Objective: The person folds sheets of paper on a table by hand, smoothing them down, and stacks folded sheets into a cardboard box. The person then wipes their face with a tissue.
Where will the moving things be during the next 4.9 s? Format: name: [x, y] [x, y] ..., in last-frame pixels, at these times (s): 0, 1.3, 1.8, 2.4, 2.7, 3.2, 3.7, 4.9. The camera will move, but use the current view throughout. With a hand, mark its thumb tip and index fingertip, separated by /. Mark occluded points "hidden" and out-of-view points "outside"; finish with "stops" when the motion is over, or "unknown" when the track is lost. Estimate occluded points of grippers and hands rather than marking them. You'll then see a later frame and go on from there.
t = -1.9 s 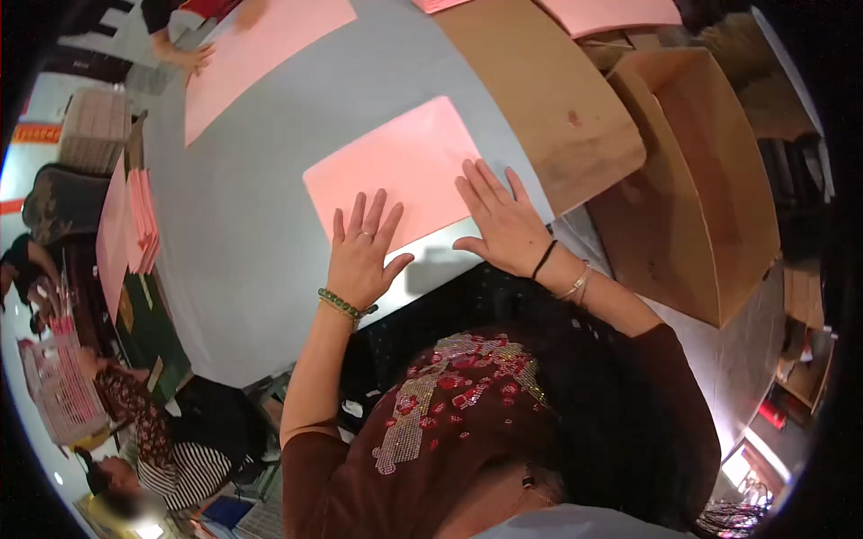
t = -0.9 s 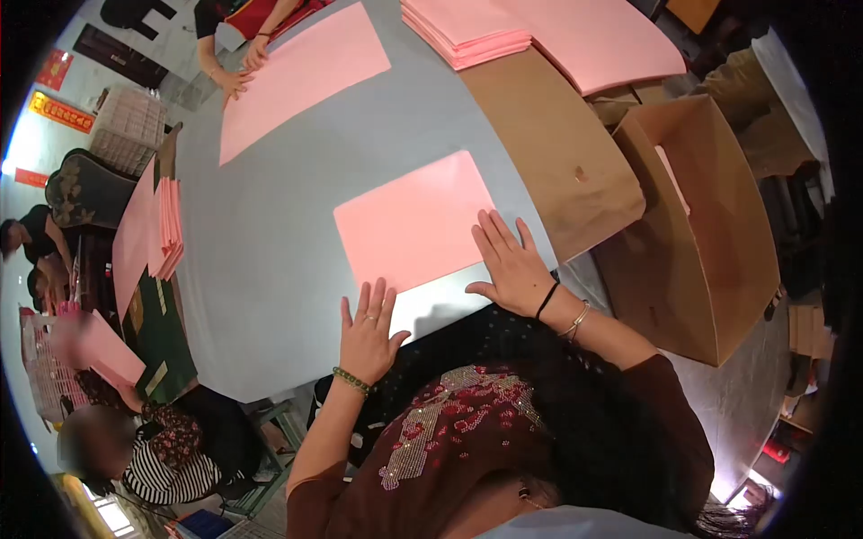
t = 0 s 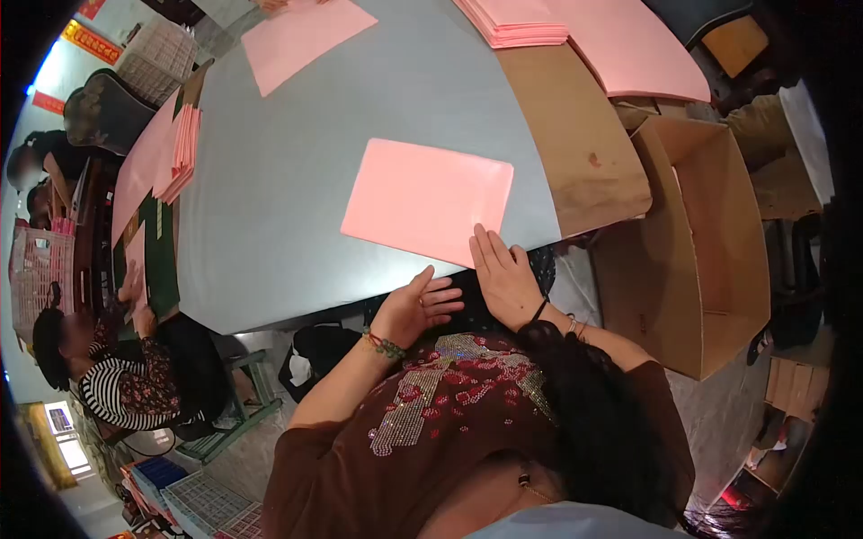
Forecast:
folded pink paper: [430, 201] [402, 203] [508, 134] outside [510, 3] outside [518, 3] [526, 5]
large pink paper sheet: [631, 43] [631, 43] [631, 43] [631, 43] [631, 43] [631, 43] [631, 43] [652, 34]
left hand: [427, 268]/[448, 281] [385, 261]/[383, 221] [454, 175]/[450, 165] outside [492, 14]/[463, 10] [504, 6]/outside [514, 23]/[497, 10] [602, 65]/[607, 68]
right hand: [487, 274]/[478, 237] [487, 166]/[467, 175] [545, 119]/[529, 112] outside [533, 3]/outside [522, 9]/outside outside [622, 87]/[620, 83]

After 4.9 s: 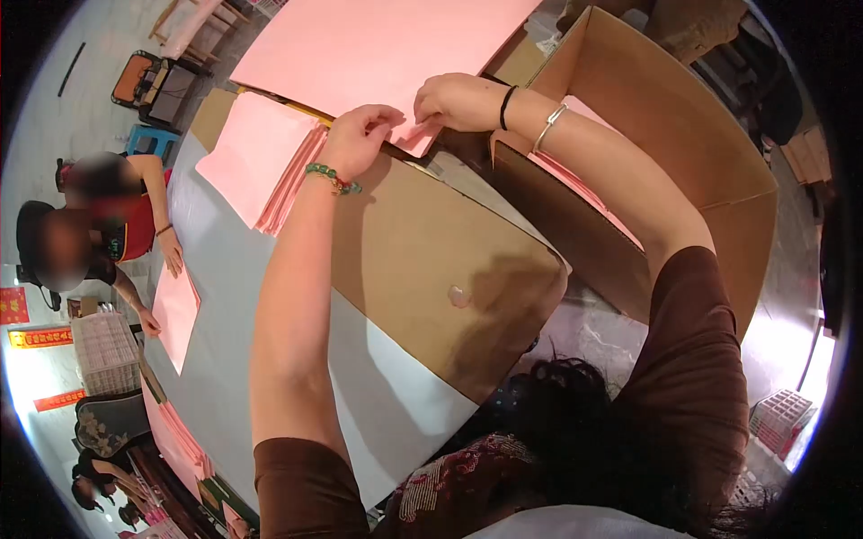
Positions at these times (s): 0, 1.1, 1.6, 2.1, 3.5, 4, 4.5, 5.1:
left hand: [386, 124]/[396, 117] [385, 105]/[383, 106] [386, 105]/[382, 108] [387, 107]/[385, 112] [383, 105]/[381, 104] [384, 105]/[383, 105] [382, 108]/[384, 106] [386, 96]/[389, 95]
right hand: [430, 125]/[426, 120] [437, 135]/[430, 127] [426, 127]/[428, 120] [413, 115]/[420, 109] [434, 134]/[434, 127] [415, 119]/[425, 108] [405, 110]/[421, 99] [391, 90]/[405, 80]

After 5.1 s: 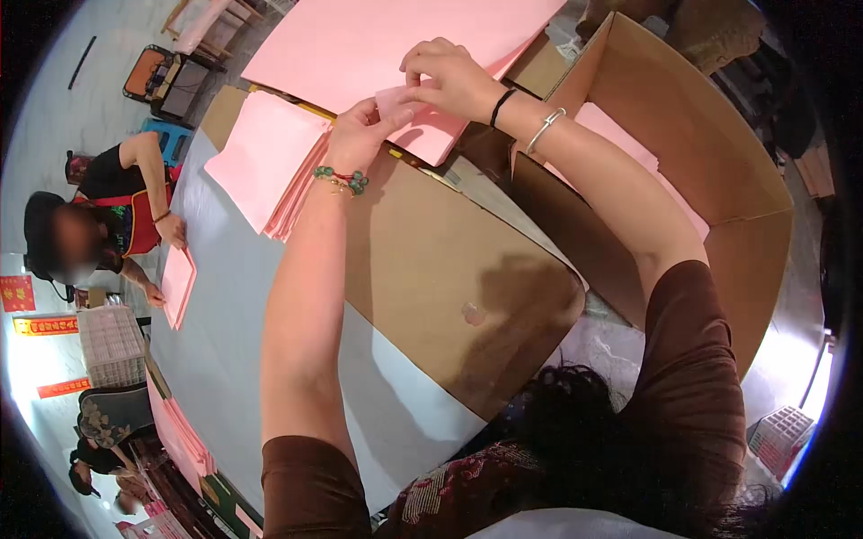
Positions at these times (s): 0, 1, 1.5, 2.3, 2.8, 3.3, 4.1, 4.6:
large pink paper sheet: [384, 34] [393, 31] [394, 32] [399, 32] [414, 29] [416, 8] [239, 58] [197, 439]
left hand: [401, 102]/[404, 99] [405, 126]/[410, 115] [409, 116]/[408, 112] [401, 115]/[403, 108] [406, 123]/[419, 104] [349, 50]/[367, 28] [80, 221]/[91, 195] [200, 521]/[199, 504]
right hand: [406, 95]/[421, 85] [428, 118]/[425, 108] [432, 110]/[432, 100] [442, 105]/[438, 95] [480, 75]/[471, 66] [510, 15]/[507, 9] outside [484, 257]/[442, 267]

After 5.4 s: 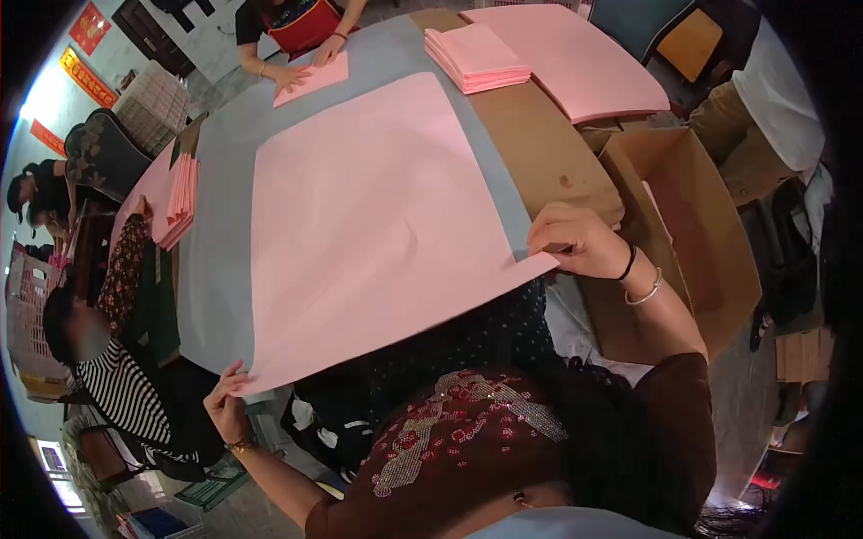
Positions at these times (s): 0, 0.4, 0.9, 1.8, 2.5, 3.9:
large pink paper sheet: [378, 226] [386, 240] [384, 213] [378, 185] [352, 259] [333, 262]
left hand: [233, 393]/[239, 384] [226, 391]/[231, 384] [170, 390]/[174, 383] [169, 346]/[173, 346] [169, 397]/[182, 394] [190, 309]/[194, 301]
right hand: [548, 257]/[541, 250] [548, 261]/[544, 257] [533, 205]/[531, 197] [532, 208]/[519, 198] [379, 253]/[351, 226] [358, 209]/[365, 179]

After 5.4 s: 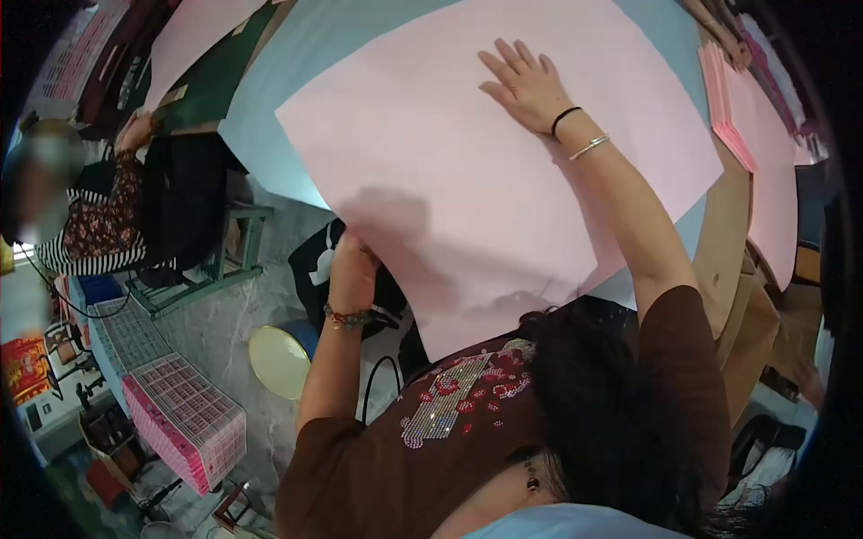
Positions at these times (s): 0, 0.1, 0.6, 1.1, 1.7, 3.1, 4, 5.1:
large pink paper sheet: [485, 168] [490, 165] [523, 161] [541, 165] [553, 187] [536, 158] [530, 290] [562, 361]
left hand: [348, 225]/[369, 216] [365, 223]/[377, 214] [332, 222]/[335, 213] [329, 229]/[333, 214] [328, 230]/[332, 214] [327, 230]/[332, 214] [314, 346]/[323, 308] [358, 331]/[299, 322]
right hand: [487, 86]/[484, 53] [486, 83]/[485, 51] [435, 92]/[429, 53] [475, 84]/[485, 39] [695, 169]/[711, 158] [612, 293]/[635, 250] [505, 382]/[474, 400] [588, 488]/[599, 486]

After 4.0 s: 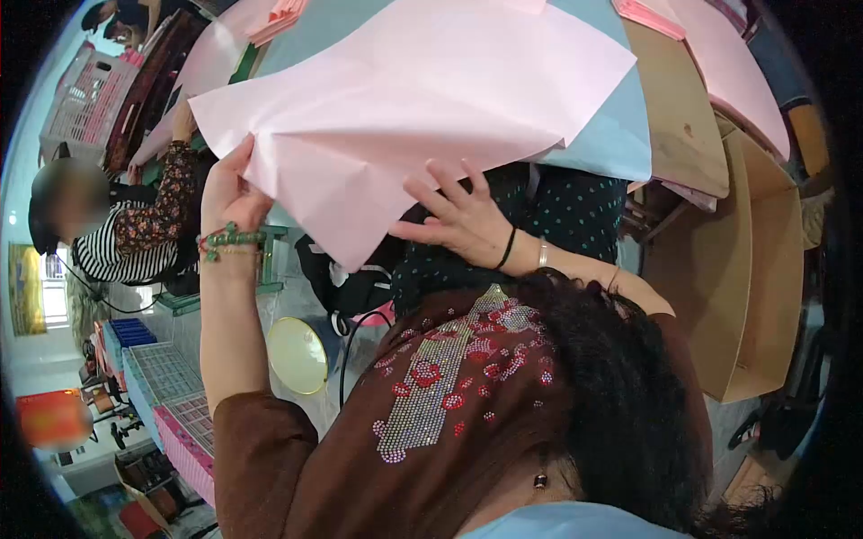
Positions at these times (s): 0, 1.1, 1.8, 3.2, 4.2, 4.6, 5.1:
large pink paper sheet: [411, 108] [469, 155] [549, 124] [535, 85] [545, 91] [539, 96] [514, 64]
left hand: [247, 136]/[260, 124] [320, 253]/[268, 241] [260, 192]/[258, 186] [379, 40]/[374, 38] [361, 34]/[360, 39] [349, 40]/[353, 47] [361, 36]/[358, 43]
right hand: [434, 216]/[393, 221] [568, 255]/[573, 227] [730, 144]/[727, 140] [633, 58]/[630, 50] [629, 54]/[626, 42] [630, 54]/[624, 39] [630, 60]/[620, 37]

